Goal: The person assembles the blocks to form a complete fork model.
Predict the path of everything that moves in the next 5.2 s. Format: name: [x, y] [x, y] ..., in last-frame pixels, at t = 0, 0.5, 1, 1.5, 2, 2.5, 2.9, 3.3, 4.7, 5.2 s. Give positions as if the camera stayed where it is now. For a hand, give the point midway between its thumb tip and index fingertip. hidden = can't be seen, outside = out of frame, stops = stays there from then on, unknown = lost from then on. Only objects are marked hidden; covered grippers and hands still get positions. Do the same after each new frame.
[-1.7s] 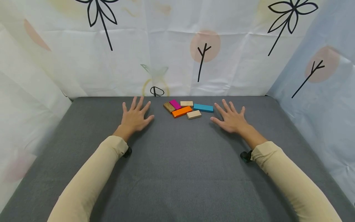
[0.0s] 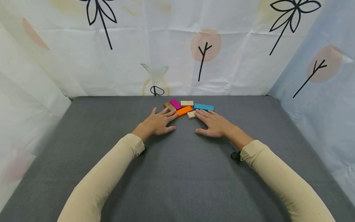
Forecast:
long orange block: [183, 112] [183, 113] [182, 116] [182, 120] [182, 123] [182, 124] [182, 125] [183, 126] [183, 128] [184, 130]
short pale wooden block: [194, 114] [195, 116] [196, 119] [197, 123] [198, 126] [198, 129] [198, 131] [198, 133] [198, 137] [197, 139]

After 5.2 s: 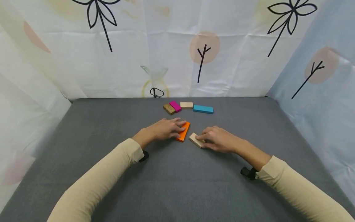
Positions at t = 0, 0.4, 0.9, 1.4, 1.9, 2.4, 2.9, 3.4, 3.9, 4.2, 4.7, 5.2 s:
short pale wooden block: [197, 140] [196, 144] [196, 145] [192, 148] stops
left hand: [182, 133] [184, 133] [185, 130] [187, 132] [189, 134] stops
right hand: [198, 143] [196, 148] [197, 147] [193, 151] [191, 153] [191, 153] [191, 153] [192, 148] [191, 147] [193, 144] [207, 120] [207, 115]

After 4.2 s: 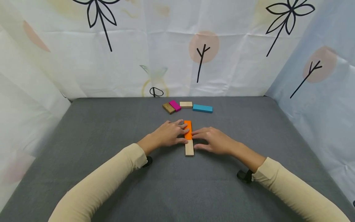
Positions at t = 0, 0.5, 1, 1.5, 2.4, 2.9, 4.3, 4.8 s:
long blue block: [202, 108] [202, 108] [202, 108] [198, 111] [189, 116] stops
right hand: [193, 143] [207, 120] [207, 114] unknown

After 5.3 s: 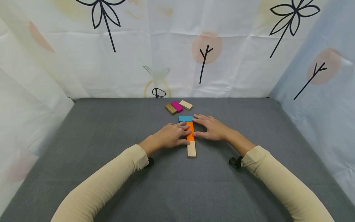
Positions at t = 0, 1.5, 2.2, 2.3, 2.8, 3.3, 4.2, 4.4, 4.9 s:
left hand: [190, 138] [187, 132] [181, 117] [182, 115] [187, 109] [189, 110] stops
right hand: [192, 127] [191, 135] [190, 140] stops

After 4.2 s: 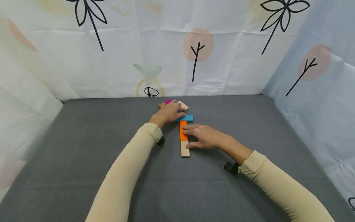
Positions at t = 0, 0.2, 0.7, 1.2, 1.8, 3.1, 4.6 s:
short pale wooden block: [183, 105] [184, 107] [184, 107] [185, 106] [185, 107] [190, 108] [191, 110]

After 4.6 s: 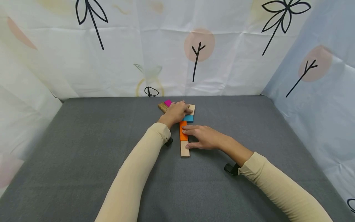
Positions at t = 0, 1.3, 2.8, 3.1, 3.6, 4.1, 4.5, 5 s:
magenta block: [169, 104] [171, 105] [179, 106] [180, 107] [180, 108] stops
left hand: [190, 111] [171, 107] [179, 108] [179, 109] [180, 108] [181, 109] stops

